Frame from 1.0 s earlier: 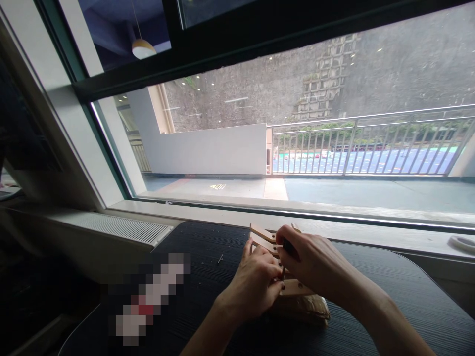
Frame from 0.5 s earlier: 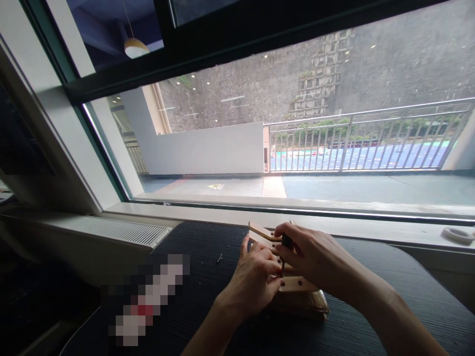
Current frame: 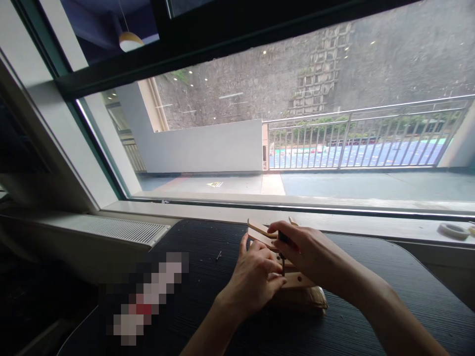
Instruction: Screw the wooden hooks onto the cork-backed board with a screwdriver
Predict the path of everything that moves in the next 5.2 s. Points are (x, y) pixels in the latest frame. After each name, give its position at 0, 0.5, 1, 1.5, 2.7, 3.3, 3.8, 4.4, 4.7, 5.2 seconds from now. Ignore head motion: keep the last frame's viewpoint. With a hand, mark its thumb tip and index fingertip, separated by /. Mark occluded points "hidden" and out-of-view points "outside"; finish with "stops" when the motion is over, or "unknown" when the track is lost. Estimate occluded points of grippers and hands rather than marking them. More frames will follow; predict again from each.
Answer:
right hand: (279, 242)/(267, 234) (283, 245)/(269, 235) (280, 243)/(267, 234) (274, 246)/(267, 237) (279, 246)/(262, 228) (273, 247)/(268, 239) (275, 244)/(280, 247) (277, 245)/(268, 240) (281, 245)/(265, 235) (281, 245)/(267, 235)

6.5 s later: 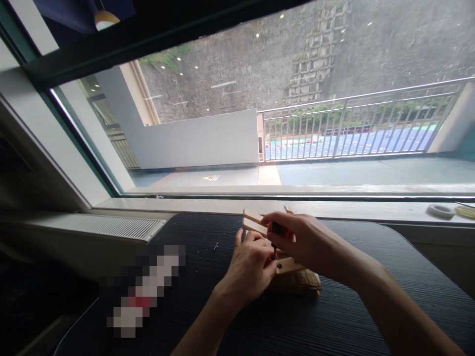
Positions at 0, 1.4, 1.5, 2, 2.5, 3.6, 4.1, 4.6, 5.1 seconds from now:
left hand: (279, 261)/(280, 269) (276, 271)/(276, 270) (276, 271)/(277, 268) (272, 264)/(279, 253) (284, 264)/(281, 262) (284, 262)/(282, 267) stops
right hand: (272, 233)/(261, 230) (272, 231)/(263, 223) (273, 231)/(265, 224) (276, 231)/(269, 231) (276, 230)/(274, 234) (283, 236)/(268, 226) (280, 231)/(267, 219) (282, 230)/(266, 220) (280, 229)/(264, 215)

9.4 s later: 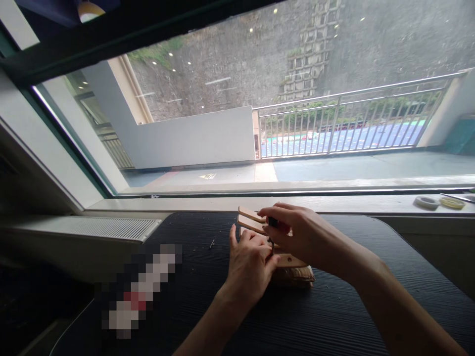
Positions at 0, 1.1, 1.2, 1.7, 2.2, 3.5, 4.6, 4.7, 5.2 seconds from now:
right hand: (269, 225)/(256, 218) (266, 228)/(257, 220) (268, 230)/(256, 219) (266, 232)/(253, 220) (264, 226)/(260, 223) (267, 229)/(254, 216) (267, 222)/(266, 224) (265, 221)/(267, 223) (268, 232)/(255, 225)

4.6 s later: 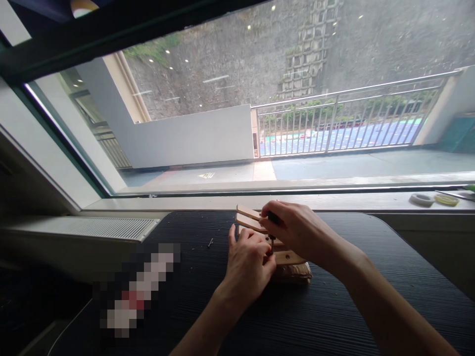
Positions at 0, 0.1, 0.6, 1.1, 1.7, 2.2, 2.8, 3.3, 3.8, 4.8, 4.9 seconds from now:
left hand: (274, 255)/(272, 262) (275, 255)/(273, 262) (276, 254)/(278, 252) (275, 255)/(278, 254) stops
right hand: (264, 220)/(264, 222) (263, 219)/(264, 221) (265, 230)/(253, 223) (263, 228)/(253, 215) (263, 225)/(258, 218) (266, 226)/(256, 214) (267, 228)/(254, 214) (264, 225)/(256, 215) (264, 227)/(253, 220) stops

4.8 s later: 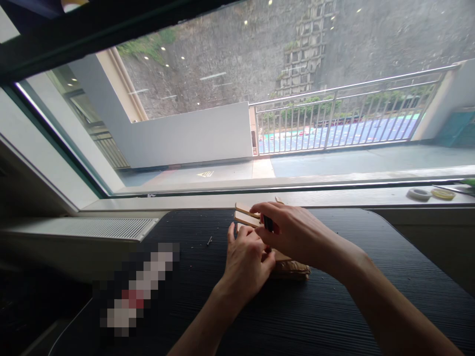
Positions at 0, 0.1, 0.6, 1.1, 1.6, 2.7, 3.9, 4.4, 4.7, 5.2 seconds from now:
black and red screwdriver: (268, 225) (270, 226) (267, 225) (267, 226) (263, 227) (268, 235) (261, 232) (258, 233) (264, 228) (261, 228)
left hand: (273, 252)/(275, 252) (272, 252)/(275, 253) (273, 252)/(276, 249) (273, 252)/(276, 253) (275, 252)/(276, 246) (272, 262)/(266, 258) (269, 254)/(268, 253) stops
right hand: (261, 226)/(249, 214) (264, 226)/(248, 217) (258, 228)/(250, 216) (259, 226)/(248, 220) (253, 225)/(250, 222) (279, 234)/(281, 240) (264, 236)/(271, 242) (268, 232)/(264, 239) (266, 234)/(268, 234) (257, 230)/(268, 235)

